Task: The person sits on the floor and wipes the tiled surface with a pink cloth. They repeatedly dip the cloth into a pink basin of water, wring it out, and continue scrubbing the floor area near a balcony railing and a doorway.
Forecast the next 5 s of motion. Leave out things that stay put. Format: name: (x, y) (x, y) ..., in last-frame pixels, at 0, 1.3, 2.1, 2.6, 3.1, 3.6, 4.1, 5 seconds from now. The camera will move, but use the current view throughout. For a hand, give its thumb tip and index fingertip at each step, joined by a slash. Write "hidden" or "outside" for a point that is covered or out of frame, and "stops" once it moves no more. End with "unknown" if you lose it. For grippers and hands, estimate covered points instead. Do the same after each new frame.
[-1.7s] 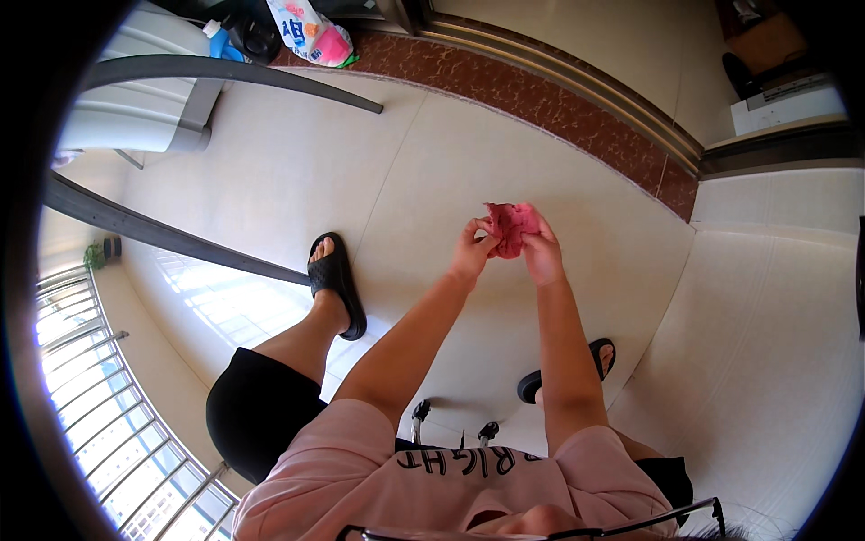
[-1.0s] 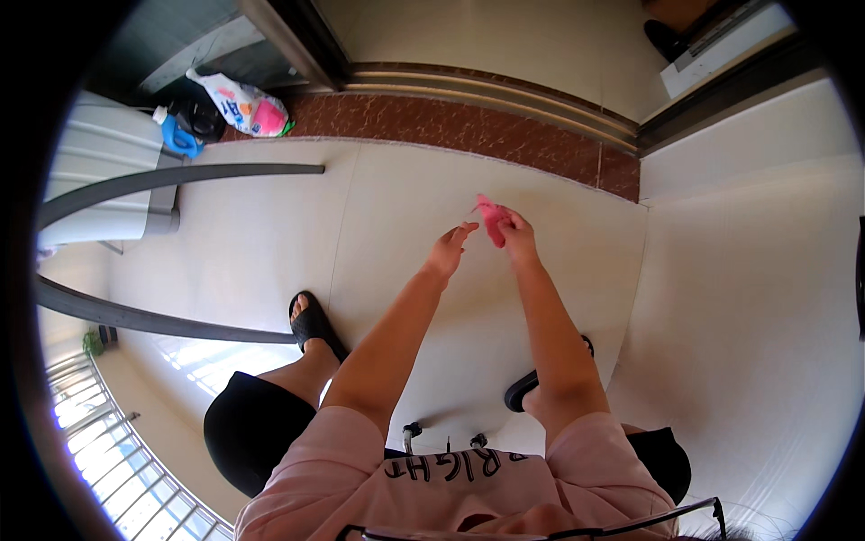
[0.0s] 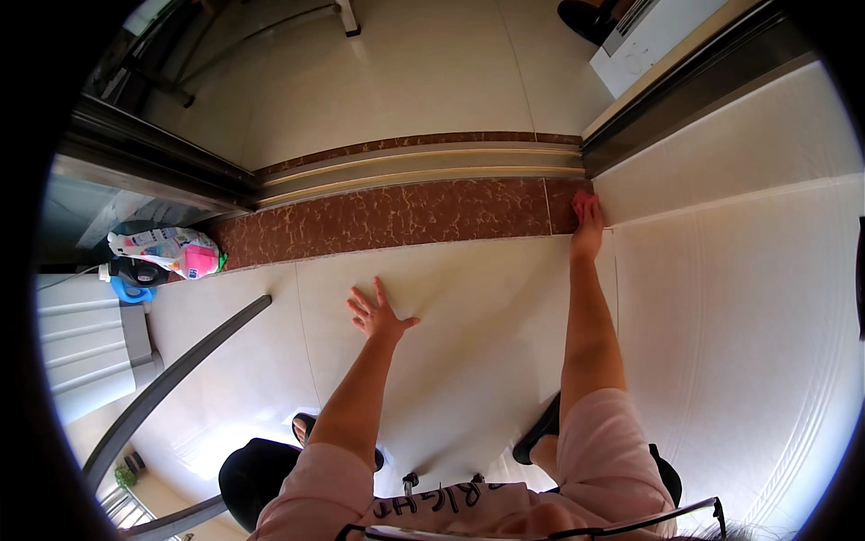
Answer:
pink cloth: (582, 204) (570, 186) (402, 208) (478, 208) (356, 229) (457, 181) (368, 188) (261, 221)
left hand: (418, 325)/(375, 278) (418, 326)/(375, 277) (423, 325)/(379, 276) (425, 324)/(382, 277) (393, 313)/(360, 275) (355, 330)/(306, 297) stops
right hand: (592, 204)/(591, 193) (571, 185)/(567, 179) (433, 209)/(417, 203) (479, 224)/(477, 206) (376, 224)/(366, 221) (457, 179)/(454, 168) (359, 206)/(367, 188) (263, 226)/(261, 221)

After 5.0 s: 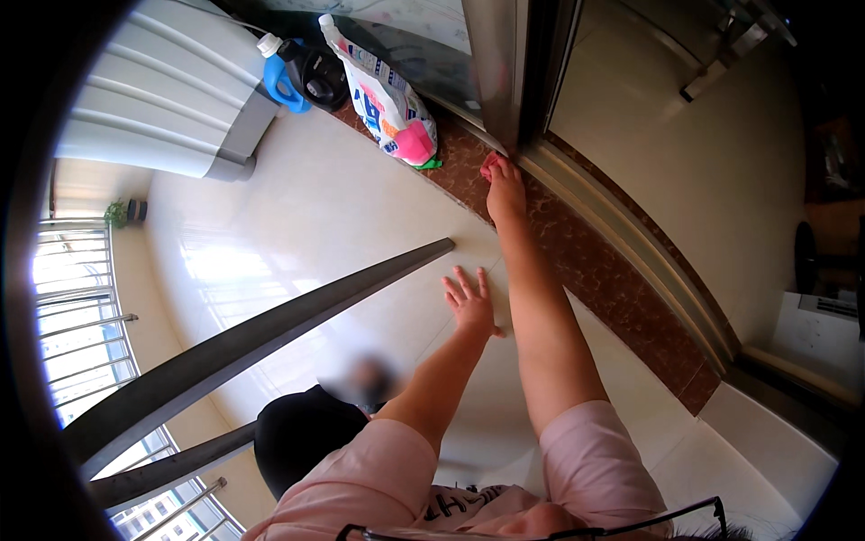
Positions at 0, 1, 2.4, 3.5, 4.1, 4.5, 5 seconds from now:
pink cloth: (492, 165) (541, 259) (707, 323) (708, 311) (621, 216) (592, 199) (683, 289)
left hand: (499, 338)/(477, 269) (494, 333)/(473, 263) (534, 337)/(528, 270) (541, 340)/(530, 272) (543, 343)/(532, 276) (545, 343)/(534, 275) (537, 335)/(533, 271)
right hand: (491, 172)/(490, 163) (554, 273)/(545, 266) (704, 329)/(709, 327) (705, 309)/(704, 302) (611, 228)/(622, 214) (594, 226)/(594, 208) (676, 303)/(681, 290)

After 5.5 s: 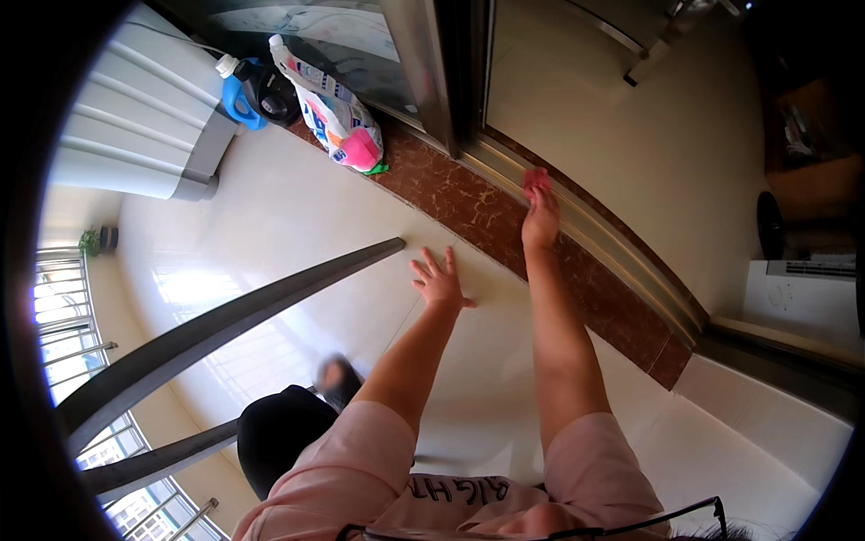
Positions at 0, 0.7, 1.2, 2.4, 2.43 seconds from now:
pink cloth: (537, 184) (497, 160) (466, 142) (482, 140) (481, 142)
right hand: (535, 196)/(537, 184) (497, 177)/(494, 161) (466, 155)/(464, 142) (491, 156)/(486, 140) (487, 156)/(482, 141)

